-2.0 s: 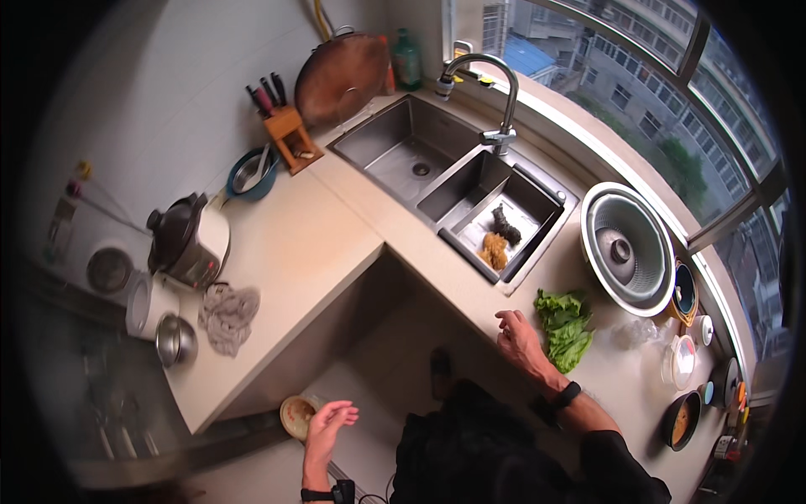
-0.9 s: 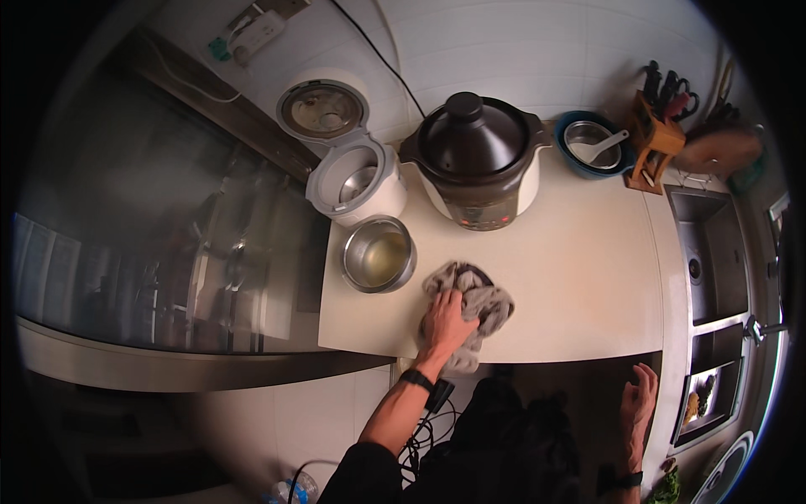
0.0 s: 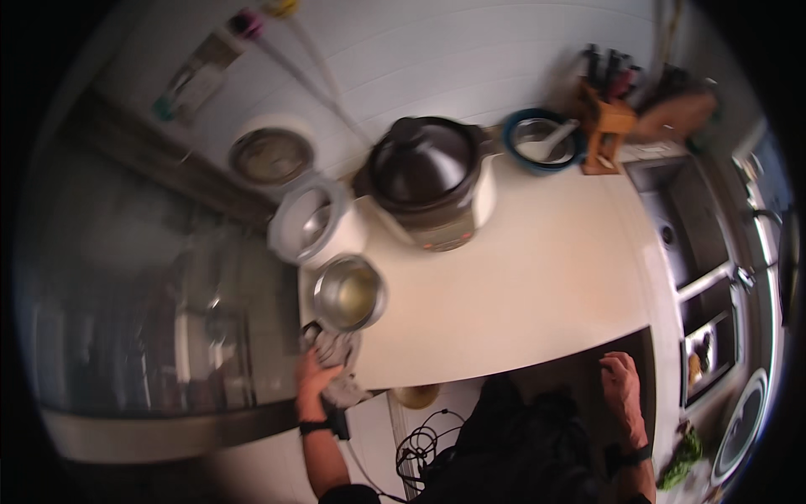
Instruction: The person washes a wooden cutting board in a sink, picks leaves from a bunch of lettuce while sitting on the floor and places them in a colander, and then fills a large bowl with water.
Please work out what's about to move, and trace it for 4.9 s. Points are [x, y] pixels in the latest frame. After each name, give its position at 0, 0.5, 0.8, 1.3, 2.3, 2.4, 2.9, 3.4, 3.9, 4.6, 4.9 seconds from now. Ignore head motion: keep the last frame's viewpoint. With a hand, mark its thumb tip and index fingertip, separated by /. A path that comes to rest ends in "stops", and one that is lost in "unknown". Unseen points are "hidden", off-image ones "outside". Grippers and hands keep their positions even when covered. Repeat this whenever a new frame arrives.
round wooden cutting board: [674, 118] [674, 118] [674, 118] [684, 117] [680, 92] [686, 86] [709, 115] [682, 195] [668, 219] [663, 225] [660, 217]
left hand: [351, 360]/[321, 337] [456, 245]/[442, 266] [677, 161]/[655, 191] [713, 92]/[697, 78] [717, 88]/[707, 73] [724, 82]/[713, 65] unknown
right hand: [610, 371]/[609, 365] [634, 388]/[634, 382] [670, 382]/[671, 376] [704, 365]/[702, 361] [699, 358]/[696, 354] [701, 357]/[697, 354] [707, 346]/[705, 342] [727, 328]/[724, 325] [744, 311]/[755, 305] [744, 303]/[752, 296] [746, 341]/[742, 341]

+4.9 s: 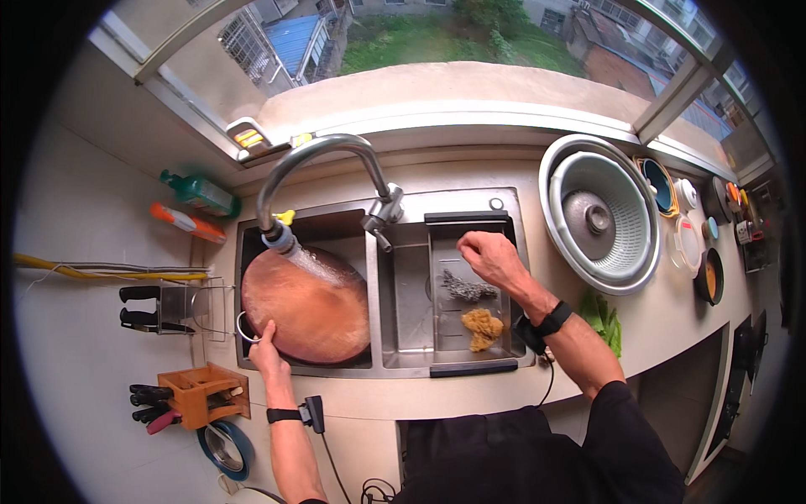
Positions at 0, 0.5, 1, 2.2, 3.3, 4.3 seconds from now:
yellow scrubber: [481, 329] [470, 322] [341, 306] [274, 241] [268, 280] [337, 277]
left hand: [270, 321]/[268, 319] [288, 335]/[281, 334] [289, 335]/[284, 326] [290, 336]/[267, 310] [280, 337]/[264, 315] [272, 320]/[261, 306]
right hand: [467, 246]/[464, 248] [482, 331]/[484, 323] [360, 312]/[362, 296] [282, 278]/[282, 255] [279, 319]/[284, 299] [321, 305]/[343, 293]

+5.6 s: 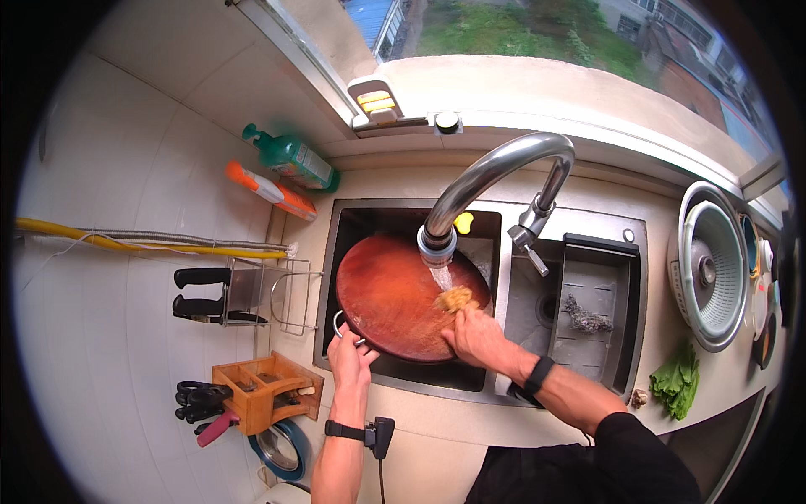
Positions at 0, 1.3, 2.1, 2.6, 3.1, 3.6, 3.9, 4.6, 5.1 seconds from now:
yellow scrubber: [455, 300] [517, 316] [568, 336] stops
left hand: [357, 335]/[359, 315] [368, 347]/[360, 326] [380, 342]/[367, 323] [380, 344]/[366, 323] [379, 343]/[364, 326] [379, 342]/[368, 323] [382, 343]/[369, 325] [384, 341]/[369, 324] [368, 327]/[367, 317]
right hand: [450, 332]/[461, 323] [526, 342]/[529, 334] [388, 270]/[372, 286] [413, 266]/[409, 279] [430, 269]/[424, 276] [445, 250]/[430, 258] [458, 245]/[438, 250] [441, 244]/[417, 246] [496, 285]/[485, 273]

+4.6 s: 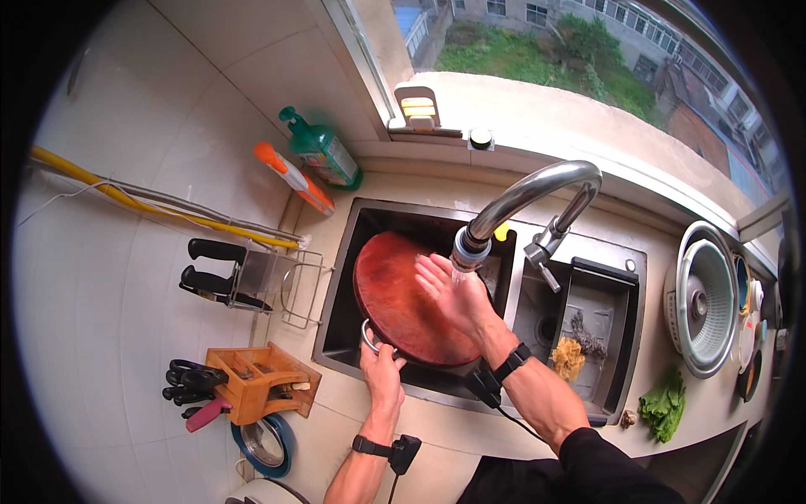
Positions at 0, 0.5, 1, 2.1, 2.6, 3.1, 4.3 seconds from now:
round wooden cutting board: [418, 300] [421, 296] [404, 334] [376, 446] [386, 441] [413, 437] [390, 443]
left hand: [389, 344]/[373, 326] [375, 328]/[374, 318] [351, 387]/[348, 371] outside/[338, 481] outside/[338, 477] outside/[345, 480] outside/[354, 490]
right hand: [457, 254]/[431, 253] [505, 298]/[495, 286] [497, 343]/[495, 334] [421, 440]/[406, 416] [439, 376]/[435, 345] [517, 281]/[520, 283] [472, 391]/[483, 391]

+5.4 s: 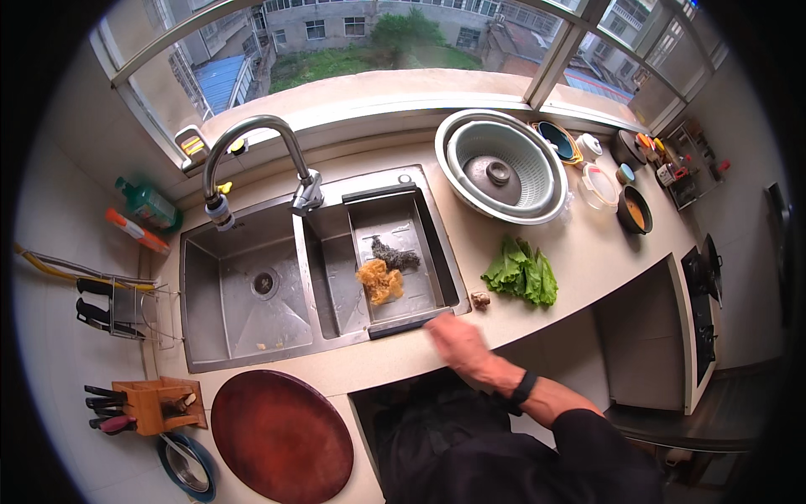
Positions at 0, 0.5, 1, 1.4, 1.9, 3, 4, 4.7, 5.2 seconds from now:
small piece of ginger: [480, 300] [476, 290] [388, 275] [314, 262] [236, 248] [246, 238] hidden hidden [258, 448]
left hand: outside [278, 479]/[289, 490] [305, 482]/[316, 486] [313, 488]/[323, 490] [327, 500]/[337, 501] [339, 497]/[349, 498] [339, 497]/[350, 499] [344, 503]/[352, 502] [326, 488]/[334, 488]
right hand: [414, 346]/[412, 338] [471, 300]/[472, 289] [318, 214]/[319, 202] [305, 223]/[306, 212] [240, 249]/[240, 249] [239, 233]/[247, 246] [273, 271]/[272, 275] [271, 425]/[262, 424] [309, 427]/[304, 421]

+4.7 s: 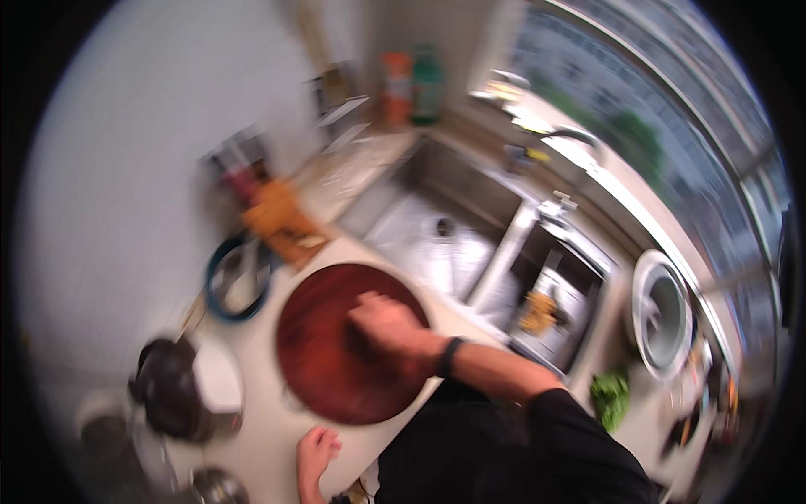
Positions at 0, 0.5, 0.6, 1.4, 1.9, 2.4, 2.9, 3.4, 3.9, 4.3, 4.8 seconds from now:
small gray pot lid with knob: [651, 318] [651, 318] [651, 318] [651, 318] [651, 318] [651, 318] [646, 313] [702, 322] [723, 373] [714, 359] [708, 362]
left hand: [337, 423]/[341, 428] [356, 403]/[358, 409] [373, 401]/[373, 407] [506, 418]/[497, 424] [615, 361]/[607, 368] [658, 285]/[655, 290] [645, 314]/[639, 292] [700, 316]/[697, 298] [718, 375]/[726, 358] [708, 363]/[714, 351] [703, 366]/[709, 352]
right hand: [380, 319]/[375, 311] [412, 353]/[415, 345] [451, 370]/[457, 367] [602, 444]/[595, 452] outside outside outside outside outside outside outside

